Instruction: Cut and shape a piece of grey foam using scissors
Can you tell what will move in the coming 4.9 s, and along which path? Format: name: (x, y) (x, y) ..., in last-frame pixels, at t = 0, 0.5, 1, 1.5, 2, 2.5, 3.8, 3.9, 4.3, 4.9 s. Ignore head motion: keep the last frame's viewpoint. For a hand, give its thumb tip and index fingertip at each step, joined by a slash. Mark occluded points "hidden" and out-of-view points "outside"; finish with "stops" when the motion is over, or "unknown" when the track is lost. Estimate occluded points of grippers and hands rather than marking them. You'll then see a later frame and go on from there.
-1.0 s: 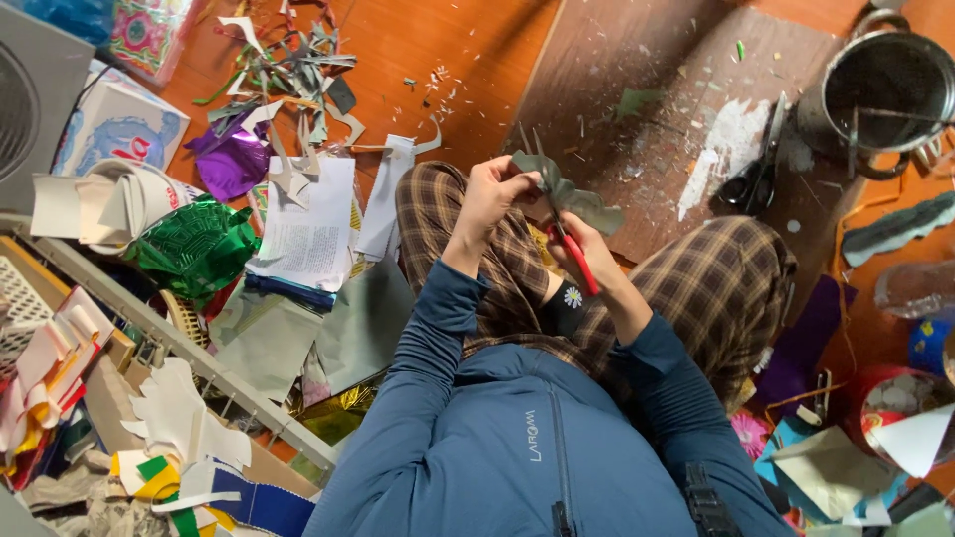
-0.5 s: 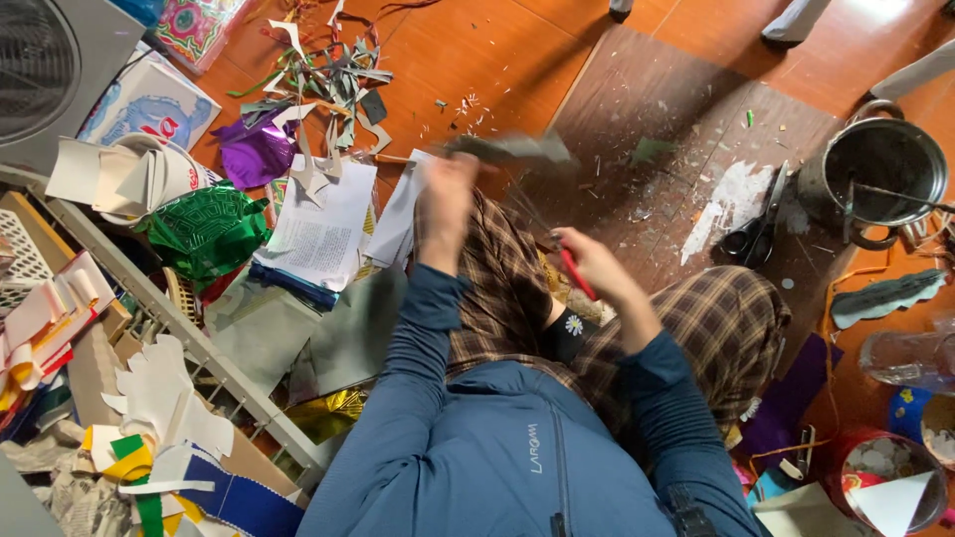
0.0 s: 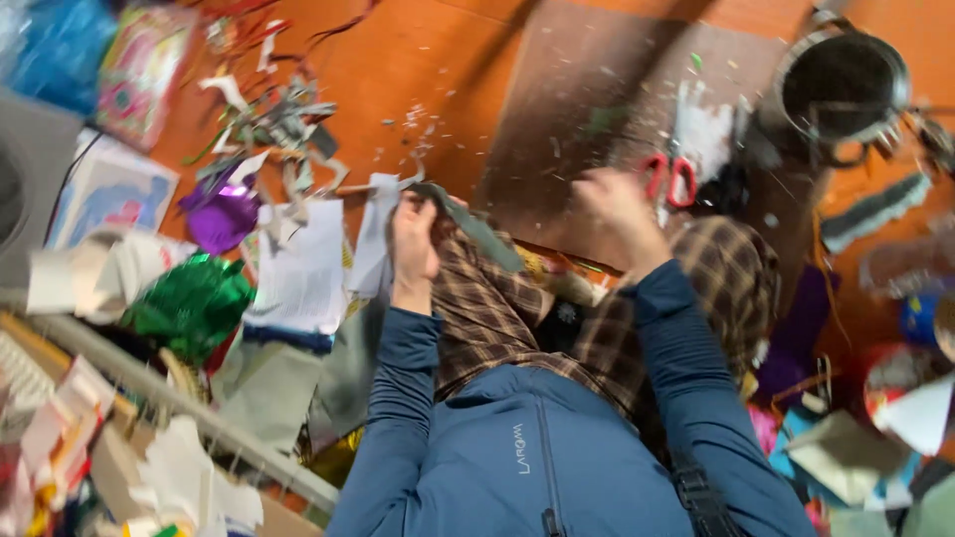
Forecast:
red-handled scissors: (671, 161) (671, 161) (671, 161) (671, 161) (703, 194) (762, 227) hidden hidden hidden hidden
scalloped grey foam piece: (470, 227) (571, 246) (697, 213) (942, 245) (907, 238) stops
large grey-green foam sheet: (346, 365) (346, 365) (346, 365) (346, 365) (346, 365) (346, 365) (340, 385) (341, 386) (356, 393) (377, 381)
stack of printed white and blue sheets: (298, 272) (298, 272) (298, 272) (298, 272) (298, 272) (298, 272) (298, 272) (298, 272) (298, 272) (283, 299)
left hand: (433, 196)/(428, 191) (523, 217)/(516, 203) (534, 223)/(553, 222) (554, 254)/(557, 252) (564, 267)/(566, 266) (575, 265)/(575, 266) (402, 310)/(402, 310) (395, 309)/(392, 306) (378, 310)/(377, 313) (337, 339)/(321, 323)
right hand: (589, 189)/(589, 182) (549, 275)/(560, 248) (675, 269)/(667, 255) (818, 259)/(844, 255) (673, 222)/(704, 193) (761, 232)/(787, 228) (697, 167)/(702, 150) stops

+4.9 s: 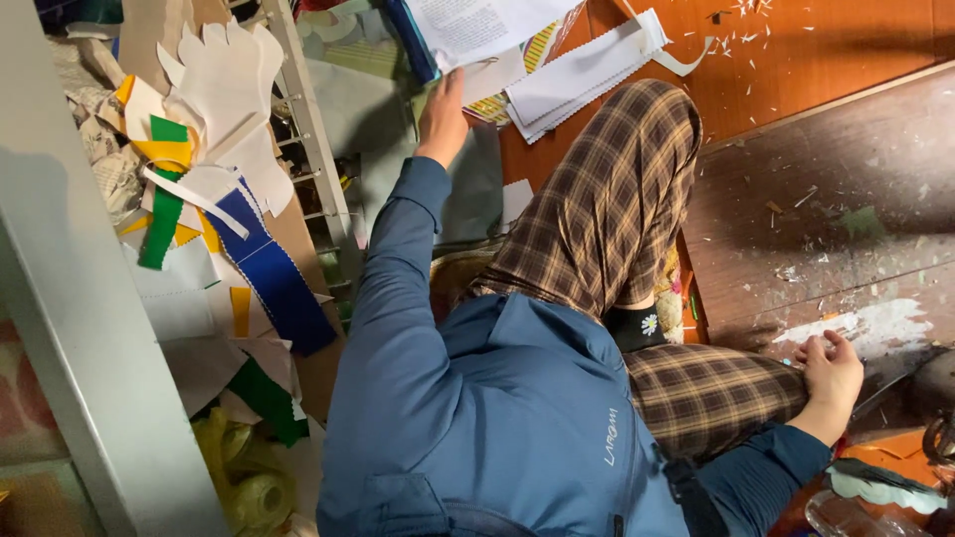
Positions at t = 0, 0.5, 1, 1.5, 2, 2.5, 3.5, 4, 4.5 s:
stack of printed white and blue sheets: (477, 21) (492, 10) outside (502, 3) outside stops
small pale grey-green foam scrap: hidden hidden hidden (408, 38) (408, 38) outside outside outside outside
left hand: (454, 107)/(461, 78) (468, 91)/(467, 51) (460, 57)/(460, 47) (472, 124)/(464, 48) (461, 120)/(445, 93) (432, 30)/outside outside outside outside
right hand: (815, 338)/(824, 330) (820, 336)/(826, 330) (818, 332)/(825, 324) (820, 319)/(827, 311) (819, 317)/(826, 308) (813, 324)/(816, 321) (800, 307)/(802, 308) (804, 313)/(808, 307) (832, 273)/(836, 264)

